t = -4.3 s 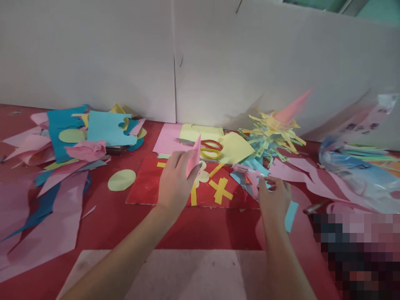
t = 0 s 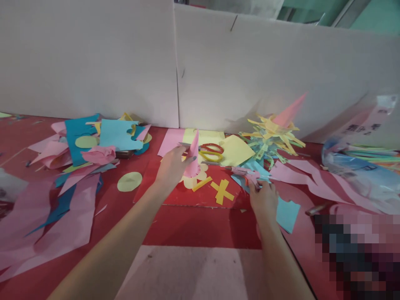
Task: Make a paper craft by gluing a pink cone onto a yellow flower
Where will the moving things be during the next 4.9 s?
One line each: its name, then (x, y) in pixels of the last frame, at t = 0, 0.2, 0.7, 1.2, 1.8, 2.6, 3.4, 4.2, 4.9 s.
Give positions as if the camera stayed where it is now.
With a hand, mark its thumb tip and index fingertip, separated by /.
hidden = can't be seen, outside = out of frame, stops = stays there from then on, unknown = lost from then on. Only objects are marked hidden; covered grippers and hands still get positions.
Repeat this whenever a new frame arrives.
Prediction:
yellow paper strip: (202, 183) (202, 183) (202, 183) (202, 183) (200, 184) (212, 190) (203, 184) (205, 185) (210, 202)
left hand: (192, 157)/(192, 151) (192, 161)/(192, 153) (179, 181)/(181, 181) (183, 185)/(185, 183) (183, 185)/(185, 184) (182, 183)/(185, 182) (197, 193)/(197, 198) (198, 192)/(196, 200) (199, 203)/(196, 207)
right hand: (252, 181)/(256, 181) (251, 181)/(255, 182) (229, 180)/(231, 182) (208, 188)/(202, 181) (202, 190)/(201, 182) (208, 185)/(204, 183) (213, 183)/(209, 179) (217, 183)/(211, 180) (259, 176)/(265, 179)

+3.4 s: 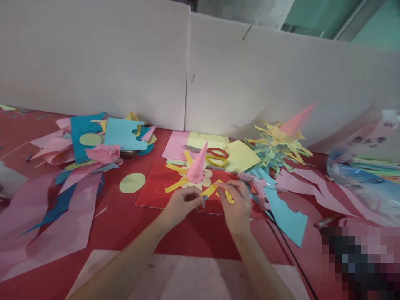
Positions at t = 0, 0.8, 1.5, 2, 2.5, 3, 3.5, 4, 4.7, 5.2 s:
pink hot glue gun: (258, 185) (258, 185) (258, 185) (256, 183) (231, 181) (223, 183) (223, 182) (223, 182) (224, 182) (244, 178)
yellow paper strip: (211, 189) (213, 190) (216, 208) (211, 205) stops
left hand: (205, 197)/(204, 204) (205, 197)/(203, 205) (206, 209)/(202, 213) (183, 186)/(184, 182) stops
right hand: (222, 188)/(217, 184) (225, 188)/(219, 185) (268, 184)/(273, 187) (259, 185)/(263, 193) (229, 188)/(238, 186) (224, 196)/(231, 187) (225, 195)/(230, 187) (226, 195)/(230, 187) (228, 195)/(233, 187) (237, 186)/(248, 184)

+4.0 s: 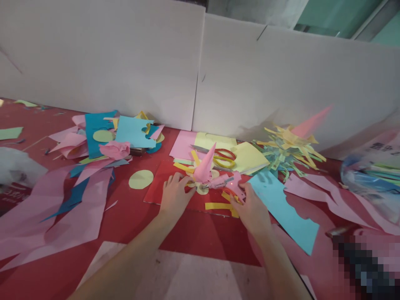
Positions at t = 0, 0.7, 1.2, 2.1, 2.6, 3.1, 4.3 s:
pink hot glue gun: (231, 183) (232, 183) (253, 180) (265, 185) stops
yellow paper strip: (217, 206) (217, 206) (217, 206) (222, 207) (217, 188) (226, 190) (224, 191)
left hand: (193, 187)/(192, 183) (193, 187)/(192, 184) (191, 186)/(192, 183) (213, 212)/(215, 209) (208, 196)/(209, 196) (208, 193)/(208, 191) (213, 202)/(212, 200)
right hand: (234, 197)/(238, 189) (235, 197)/(240, 189) (245, 188)/(256, 186) (255, 186)/(257, 188) (249, 185)/(244, 187) (226, 190)/(226, 200) (228, 190)/(228, 197)

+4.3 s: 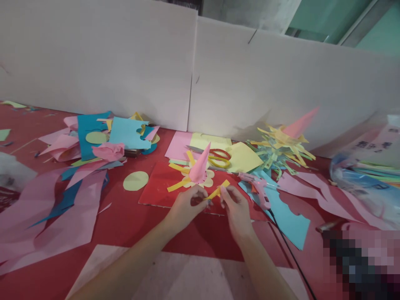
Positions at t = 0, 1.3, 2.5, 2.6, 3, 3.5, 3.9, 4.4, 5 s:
yellow paper strip: (218, 190) (223, 183) (212, 193) (213, 192) (204, 200) (201, 199) (225, 185) (205, 194) (201, 193)
left hand: (208, 202)/(207, 199) (217, 216)/(218, 227) (202, 190)/(202, 195) (201, 189)/(201, 197) (197, 186)/(194, 186) (201, 189)/(197, 188) (221, 251)/(223, 245) (209, 208)/(207, 223) (190, 188)/(193, 186)
right hand: (222, 189)/(222, 196) (228, 190)/(225, 186) (213, 194)/(215, 199) (215, 194)/(215, 196) (211, 203)/(204, 202) (208, 205)/(202, 205) (230, 187)/(231, 191) (213, 201)/(205, 198) (208, 198)/(202, 198)

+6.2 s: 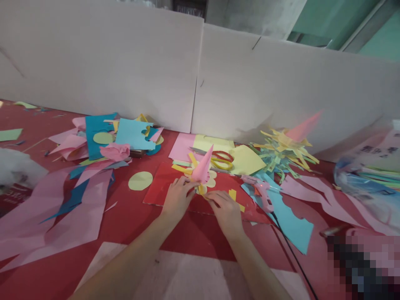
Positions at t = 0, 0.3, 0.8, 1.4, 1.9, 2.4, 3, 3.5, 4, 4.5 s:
yellow paper strip: (203, 193) (203, 194) (202, 197) (201, 193) (201, 195) (201, 195) (201, 195) (207, 198) (211, 199) (197, 184)
left hand: (193, 191)/(199, 185) (194, 191)/(200, 186) (194, 190)/(200, 187) (194, 190)/(198, 185) (192, 190)/(197, 184) (190, 189)/(197, 185) (190, 189)/(198, 185) (194, 175)/(194, 174) (213, 152)/(209, 153) (216, 153)/(216, 155)
right hand: (209, 199)/(204, 198) (207, 201)/(204, 201) (203, 201)/(200, 192) (203, 199)/(202, 185) (201, 199)/(200, 185) (201, 199)/(200, 186) (214, 192)/(210, 185) (232, 183)/(230, 189) (247, 183)/(238, 182) (245, 184)/(235, 182)

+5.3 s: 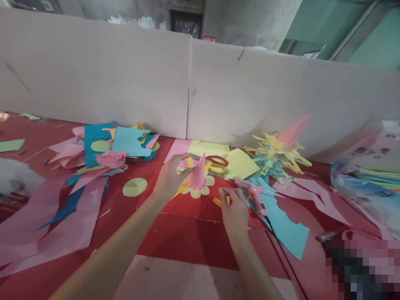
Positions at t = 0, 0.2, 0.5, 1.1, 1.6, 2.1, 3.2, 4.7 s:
pink hot glue gun: (255, 191) (255, 191) (255, 191) (255, 191) (255, 191) (255, 191) (240, 184) (221, 189)
yellow paper strip: (180, 190) (176, 191) (172, 192) stops
yellow paper strip: (227, 200) (226, 202) (223, 201) (223, 203) (217, 203) (213, 201) stops
yellow paper strip: (217, 202) (217, 203) (214, 204) (205, 201) (196, 204) (195, 198) (193, 205) (192, 208)
left hand: (192, 167)/(192, 156) (185, 181)/(185, 173) (185, 187)/(188, 183) (191, 195)/(195, 192) (198, 204)/(201, 200) (196, 205)/(199, 205) (193, 208)/(195, 212) (195, 211)/(196, 218)
right hand: (224, 190)/(222, 192) (220, 197)/(222, 197) (221, 201)/(220, 204) (213, 197)/(217, 200) (207, 199)/(209, 202) (222, 193)/(223, 194) (244, 189)/(247, 193) (223, 199)/(229, 194)

